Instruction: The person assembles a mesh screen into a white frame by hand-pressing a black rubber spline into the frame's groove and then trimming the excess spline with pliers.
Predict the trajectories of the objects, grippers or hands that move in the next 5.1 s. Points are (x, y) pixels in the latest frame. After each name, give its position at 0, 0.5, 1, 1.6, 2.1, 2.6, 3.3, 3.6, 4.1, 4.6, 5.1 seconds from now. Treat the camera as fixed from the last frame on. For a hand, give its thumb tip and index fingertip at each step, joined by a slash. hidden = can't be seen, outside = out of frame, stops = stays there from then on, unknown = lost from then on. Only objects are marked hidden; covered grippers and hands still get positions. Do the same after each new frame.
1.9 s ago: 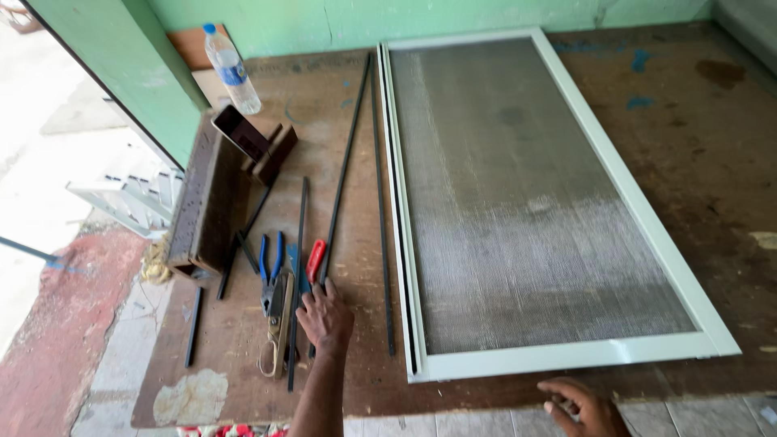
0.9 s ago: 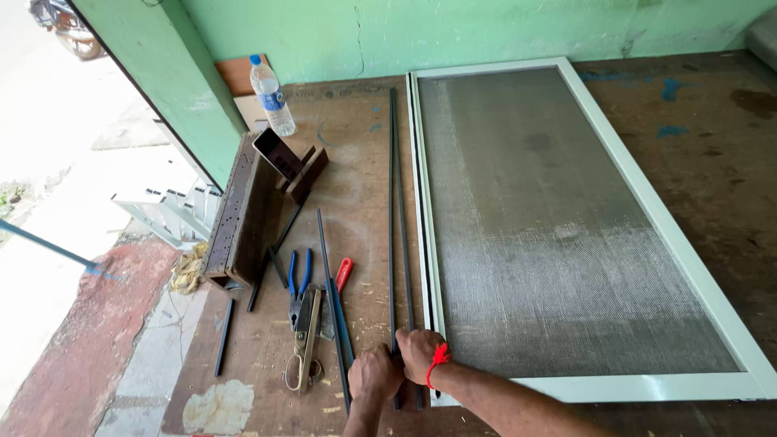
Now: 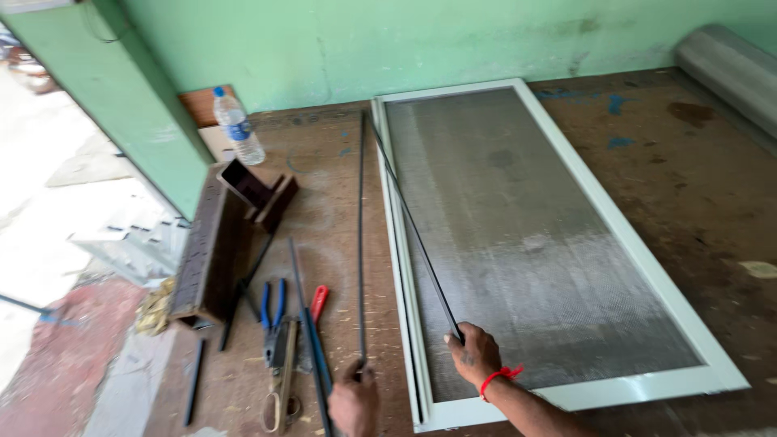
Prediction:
white-framed mesh screen: (516, 237) (516, 237) (444, 235) (435, 303) (412, 380) outside outside outside outside outside outside
long black rubber spline: (362, 249) (376, 303) stops
long black rubber spline: (415, 231) (556, 231) (648, 225) (635, 261) (635, 261) (608, 335) (502, 389) (460, 398) (457, 401) outside hidden
left hand: (366, 368)/(359, 363) (429, 410)/(415, 388) outside/(513, 404) outside outside outside outside outside outside outside outside
right hand: (445, 335)/(453, 345) (638, 409)/(638, 410) (690, 385)/(695, 393) (637, 411)/(605, 412) (602, 403)/(575, 399) (616, 424)/(600, 418) outside outside outside (487, 435)/outside outside

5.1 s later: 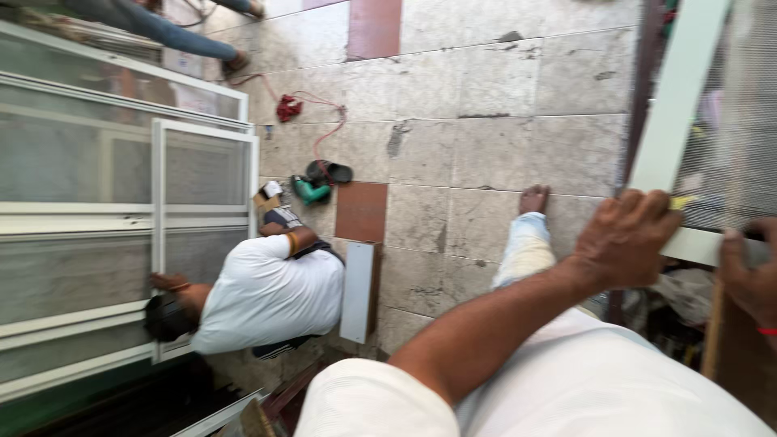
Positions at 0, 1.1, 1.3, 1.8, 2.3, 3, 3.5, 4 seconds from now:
white-framed mesh screen: (734, 109) outside outside outside outside outside outside outside
left hand: (647, 245)/(670, 220) (599, 263)/(602, 227) (596, 261)/(602, 229) (652, 261)/(657, 219) (656, 266)/(658, 224) (624, 238)/(636, 201) (654, 201)/(690, 169) (699, 239)/(731, 188)
right hand: (729, 238)/(742, 240) (628, 223)/(639, 226) (652, 229)/(661, 222) (679, 214)/(689, 214) (677, 220)/(693, 224) outside outside outside

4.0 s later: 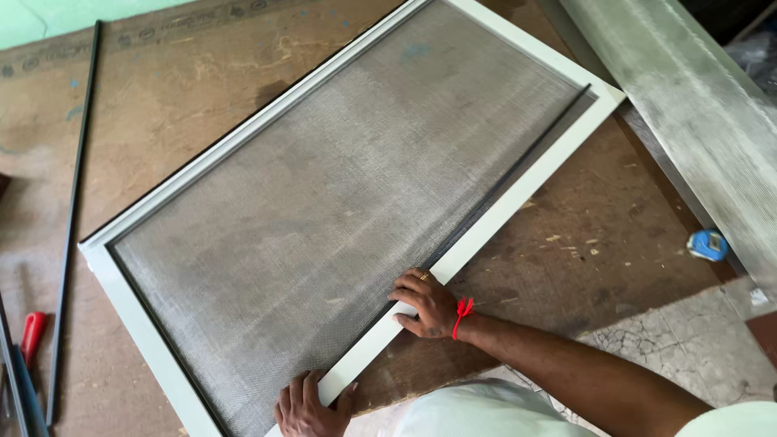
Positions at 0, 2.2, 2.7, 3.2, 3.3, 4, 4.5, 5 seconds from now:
long black rubber spline: (437, 255) (401, 322) (396, 324) (379, 329) (372, 337) (404, 295) (382, 304) (399, 304)
right hand: (395, 320)/(392, 297) (428, 323)/(427, 306) (506, 272)/(525, 259) (494, 274)/(512, 269) (490, 270)/(505, 268) (307, 354)/(307, 339) (299, 353)/(300, 341) (310, 360)/(307, 343)

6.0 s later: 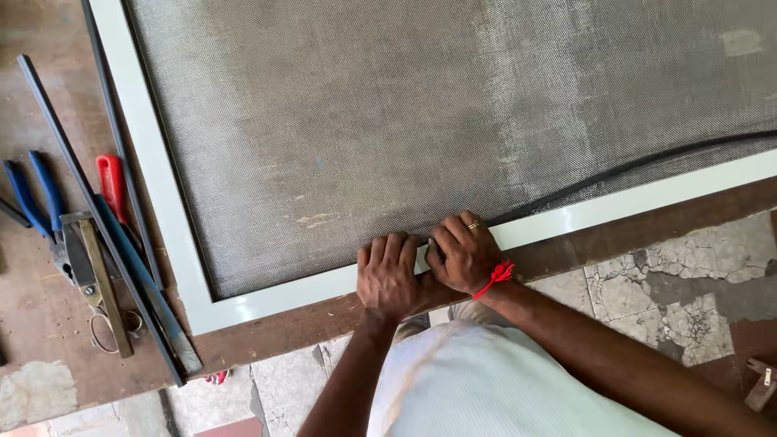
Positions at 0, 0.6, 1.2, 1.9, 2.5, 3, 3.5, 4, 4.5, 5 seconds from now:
long black rubber spline: (510, 215) (517, 210) (534, 207) (499, 225) (506, 218) (506, 221) (456, 238) (452, 241) (434, 253) (431, 255)
left hand: (426, 267)/(415, 239) (447, 271)/(421, 244) (479, 248)/(468, 223) (483, 260)/(467, 230) (501, 247)/(488, 221) (507, 253)/(490, 221) (519, 255)/(499, 225) (521, 255)/(501, 224) (540, 255)/(518, 222) (538, 255)/(515, 225)
right hand: (433, 243)/(437, 237) (474, 241)/(475, 228) (479, 229)/(489, 224) (515, 227)/(517, 216) (512, 218)/(523, 217) (524, 226)/(526, 217) (527, 220)/(535, 213) (527, 216)/(541, 221) (549, 224)/(555, 209) (544, 222)/(557, 217)

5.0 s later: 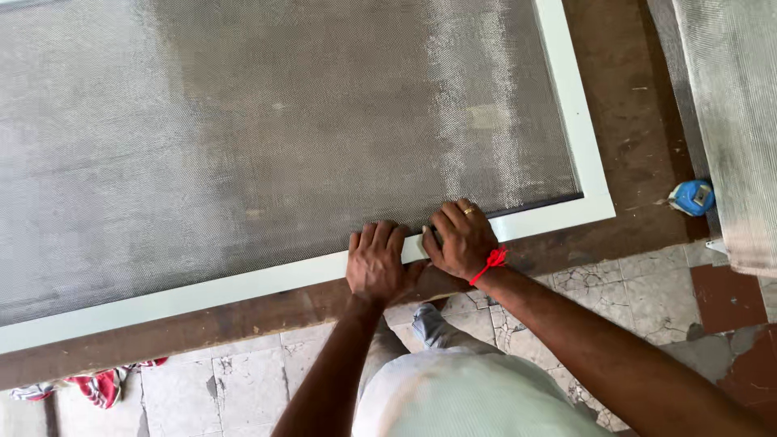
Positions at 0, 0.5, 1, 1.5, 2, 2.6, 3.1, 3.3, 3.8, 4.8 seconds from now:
white-framed mesh screen: (249, 134) (249, 134) (249, 134) (249, 134) (249, 134) (249, 134) (283, 60) (271, 107) (338, 151) (369, 106)
long black rubber spline: (316, 257) (320, 253) (305, 250) (320, 242) (312, 232) hidden hidden hidden hidden hidden
left hand: (424, 264)/(403, 233) (426, 261)/(408, 231) (450, 239)/(440, 208) (446, 235)/(447, 210) (470, 231)/(460, 197) (502, 231)/(499, 196) (502, 237)/(500, 200) (506, 245)/(502, 209) (363, 299)/(309, 284) (243, 326)/(126, 319)
right hand: (426, 230)/(437, 226) (431, 225)/(442, 228) (453, 212)/(463, 207) (453, 214)/(464, 209) (490, 204)/(499, 192) (508, 198)/(523, 192) (516, 198)/(526, 199) (536, 206)/(546, 203) (581, 198)/(611, 182) (231, 309)/(198, 282)

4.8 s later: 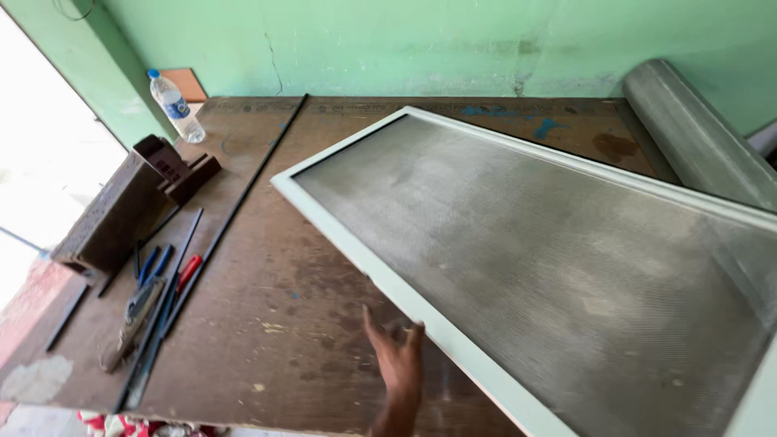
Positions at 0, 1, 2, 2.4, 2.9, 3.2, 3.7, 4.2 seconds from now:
white-framed mesh screen: (516, 249) (490, 229) (482, 205) (525, 242) (515, 257) stops
short black rubber spline: (163, 301) (163, 301) (163, 301) (254, 249) (450, 279) (486, 307) (512, 290) (512, 292)
left hand: (427, 329)/(369, 307) (384, 333)/(347, 310) (312, 348)/(294, 334) (232, 329)/(224, 327) (403, 372)/(408, 366) (391, 369)/(389, 371) (414, 389)/(408, 348) (413, 389)/(405, 357)
right hand: (397, 355)/(393, 320) (542, 351)/(534, 350) (535, 385)/(531, 399) (588, 408)/(599, 413) (444, 365)/(444, 350) (500, 380)/(497, 372) (497, 350)/(502, 350) (495, 354)/(498, 355)

